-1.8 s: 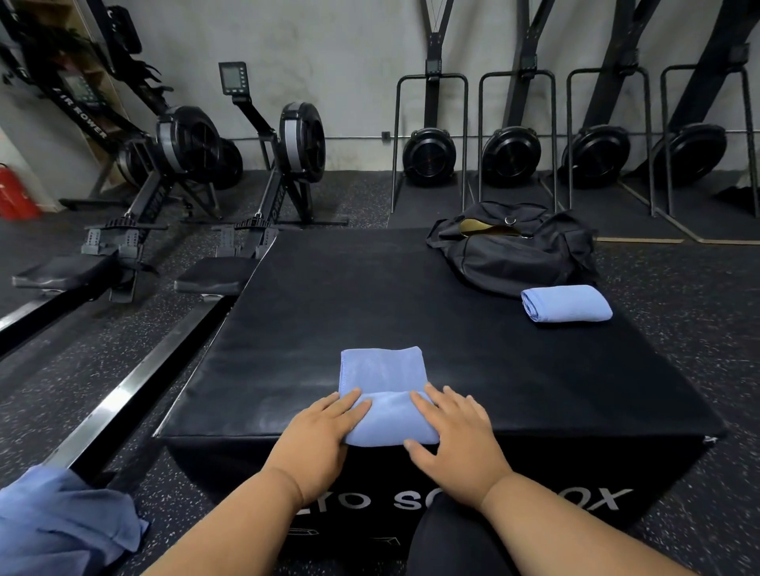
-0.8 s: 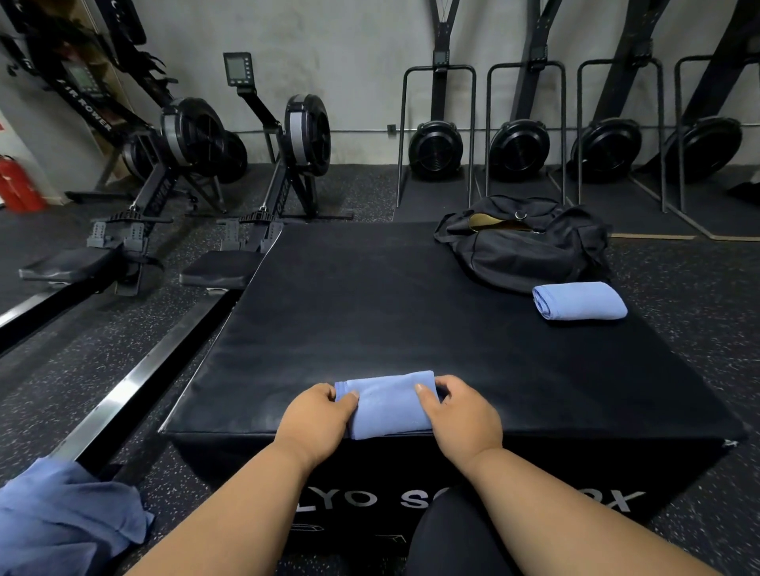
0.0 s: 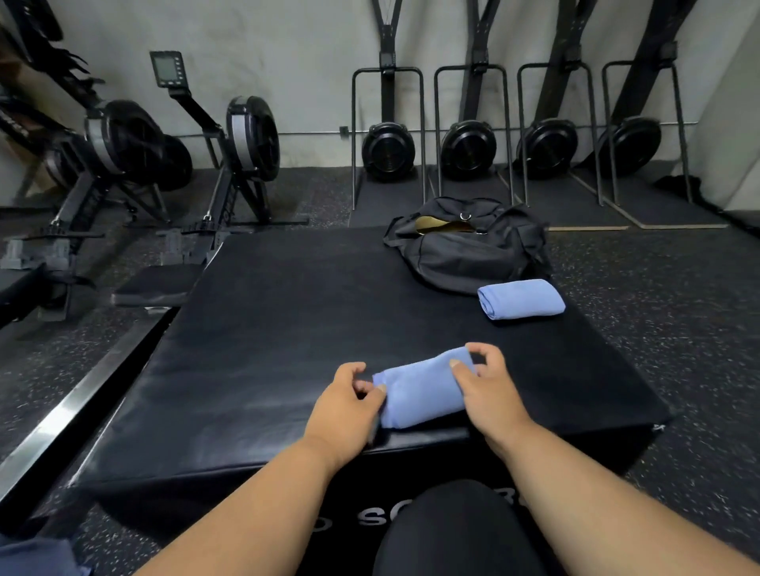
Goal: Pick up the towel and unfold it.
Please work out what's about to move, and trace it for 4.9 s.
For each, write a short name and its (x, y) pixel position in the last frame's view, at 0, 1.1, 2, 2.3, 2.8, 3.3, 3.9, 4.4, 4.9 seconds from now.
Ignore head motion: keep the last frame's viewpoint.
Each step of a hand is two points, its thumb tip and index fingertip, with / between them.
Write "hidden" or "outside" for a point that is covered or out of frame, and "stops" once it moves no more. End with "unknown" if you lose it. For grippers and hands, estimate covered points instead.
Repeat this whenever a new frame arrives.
light blue towel: (424, 390) (551, 321) (527, 348) stops
left hand: (381, 386)/(369, 375) (402, 381)/(384, 363) (329, 398)/(327, 393) (70, 511)/(82, 511) outside outside outside outside outside
right hand: (455, 364)/(462, 351) (502, 334)/(514, 307) (410, 420)/(411, 381) (210, 503)/(211, 454) outside outside/(25, 515) outside/(25, 520) outside outside

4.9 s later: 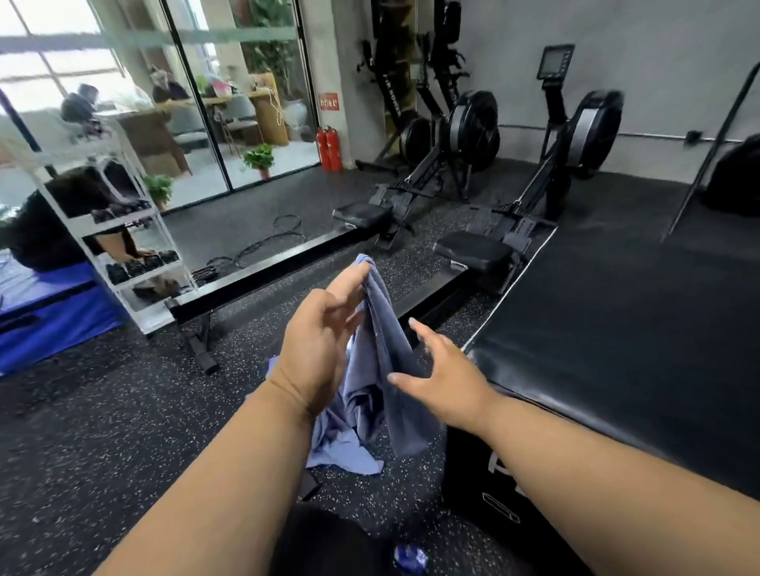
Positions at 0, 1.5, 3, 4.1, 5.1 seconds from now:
light blue towel with Yoga Fitness logo: (382, 362) (492, 444) (523, 446) (545, 424) (650, 490)
left hand: (338, 300)/(372, 270) (468, 354)/(509, 319) (395, 400)/(416, 394) (411, 374)/(427, 366) (588, 456)/(582, 467)
right hand: (391, 374)/(409, 319) (551, 394)/(554, 404) (707, 368)/(686, 362) (758, 338)/(747, 326) (657, 364)/(638, 365)

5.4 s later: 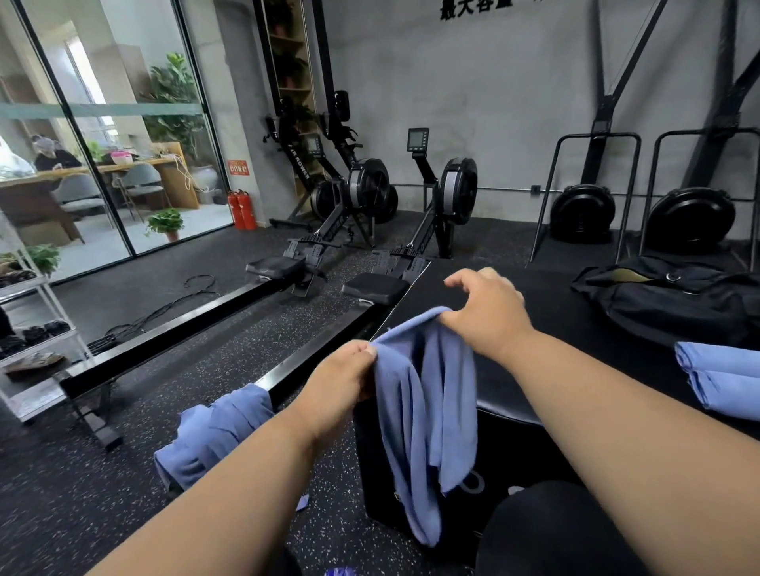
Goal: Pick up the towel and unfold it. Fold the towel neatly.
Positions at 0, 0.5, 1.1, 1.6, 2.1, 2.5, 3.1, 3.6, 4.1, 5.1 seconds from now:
light blue towel with Yoga Fitness logo: (425, 410) (346, 384) (294, 387) (291, 380) (306, 378) (315, 380) (336, 387) (338, 420) (349, 394) (393, 392)
left hand: (376, 352)/(382, 364) (318, 283)/(325, 290) (245, 251)/(269, 265) (247, 255)/(270, 265) (243, 265)/(268, 271) (257, 280)/(270, 291) (281, 307)/(301, 316) (264, 319)/(278, 330) (245, 336)/(263, 336) (289, 324)/(293, 336)
right hand: (442, 315)/(444, 289) (383, 389)/(387, 388) (343, 370)/(343, 369) (327, 386)/(327, 378) (382, 366)/(384, 377) (425, 355)/(413, 359) (388, 343)/(378, 347) (387, 350)/(414, 319) (412, 358)/(406, 318) (484, 326)/(479, 304)

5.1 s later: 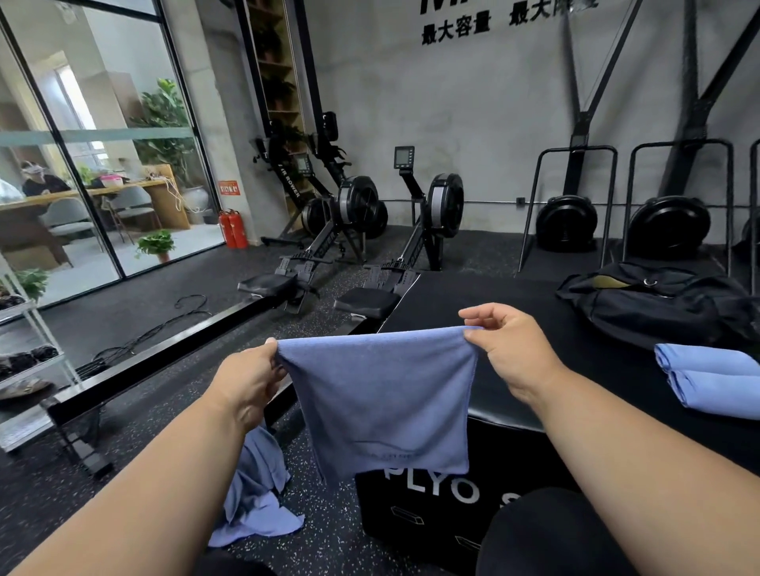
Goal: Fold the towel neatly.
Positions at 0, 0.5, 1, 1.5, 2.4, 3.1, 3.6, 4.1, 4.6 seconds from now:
light blue towel with Yoga Fitness logo: (382, 401) (438, 386) (498, 355) (478, 332) (463, 364) (462, 364) (462, 367) (462, 365) (462, 374)
left hand: (279, 338)/(284, 351) (332, 298)/(322, 332) (391, 281)/(385, 304) (410, 244)/(420, 261) (402, 386)/(395, 395) (390, 388)/(385, 394) (408, 400)/(411, 414) (403, 397)/(400, 400) (390, 397)/(387, 384)
right hand: (467, 334)/(460, 313) (525, 300)/(524, 280) (595, 287)/(597, 276) (555, 267)/(548, 258) (527, 396)/(539, 407) (523, 402)/(533, 396) (518, 407)/(535, 404) (534, 409)/(544, 408) (532, 401)/(525, 392)

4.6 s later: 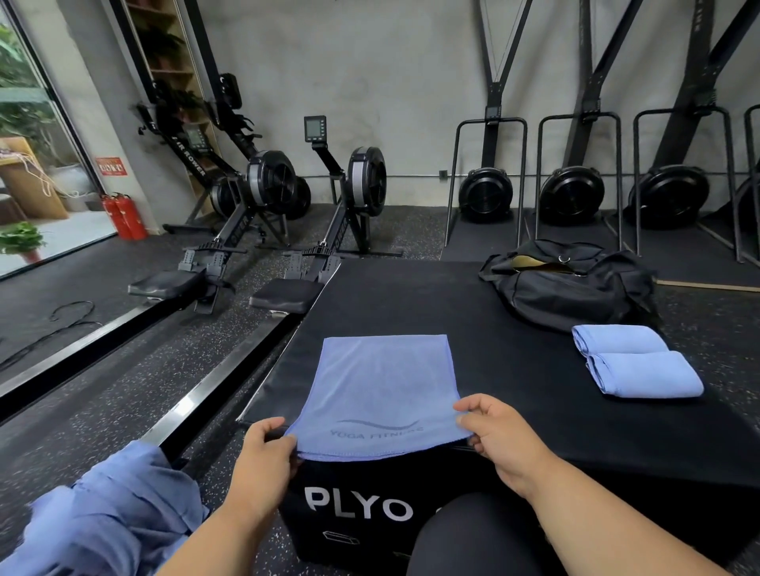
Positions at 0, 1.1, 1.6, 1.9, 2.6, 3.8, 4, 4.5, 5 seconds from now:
light blue towel with Yoga Fitness logo: (380, 398) (355, 428) (332, 449) (326, 445) (269, 451) (323, 436) (387, 417) (422, 392) (418, 394)
left hand: (294, 440)/(290, 423) (344, 476)/(322, 437) (274, 462)/(276, 438) (257, 458)/(261, 438) (178, 482)/(170, 494) (212, 433)/(210, 415) (276, 402)/(275, 382) (366, 355)/(336, 337) (405, 384)/(388, 357)
right hand: (458, 421)/(451, 410) (352, 427)/(332, 432) (425, 440)/(408, 407) (433, 435)/(434, 436) (325, 373)/(317, 376) (405, 364)/(403, 350) (481, 350)/(476, 337) (473, 354)/(475, 328) (433, 393)/(437, 362)

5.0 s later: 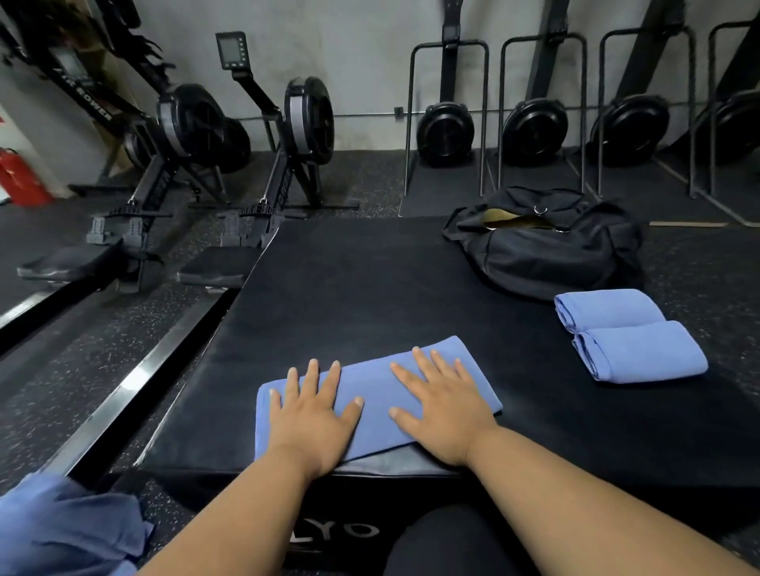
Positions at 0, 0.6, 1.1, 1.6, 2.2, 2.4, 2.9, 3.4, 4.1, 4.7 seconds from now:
light blue towel with Yoga Fitness logo: (375, 405) (372, 404) (371, 407) (377, 388) (388, 390) (384, 387) (384, 400) (391, 410) (392, 420) (394, 413)
left hand: (357, 395)/(335, 358) (329, 404)/(312, 371) (277, 436)/(250, 457) (330, 471)/(296, 497) (319, 473)/(328, 419) (313, 454)/(322, 425) (310, 480)/(315, 465) (327, 460)/(324, 474) (341, 456)/(341, 457) (347, 533)/(363, 462)
right hand: (393, 405)/(397, 359) (405, 405)/(411, 356) (451, 390)/(479, 388) (440, 318)/(445, 281) (360, 498)/(354, 427) (361, 547)/(348, 469) (378, 476)/(352, 458) (429, 470)/(441, 504) (437, 473)/(429, 444) (443, 500)/(415, 484)

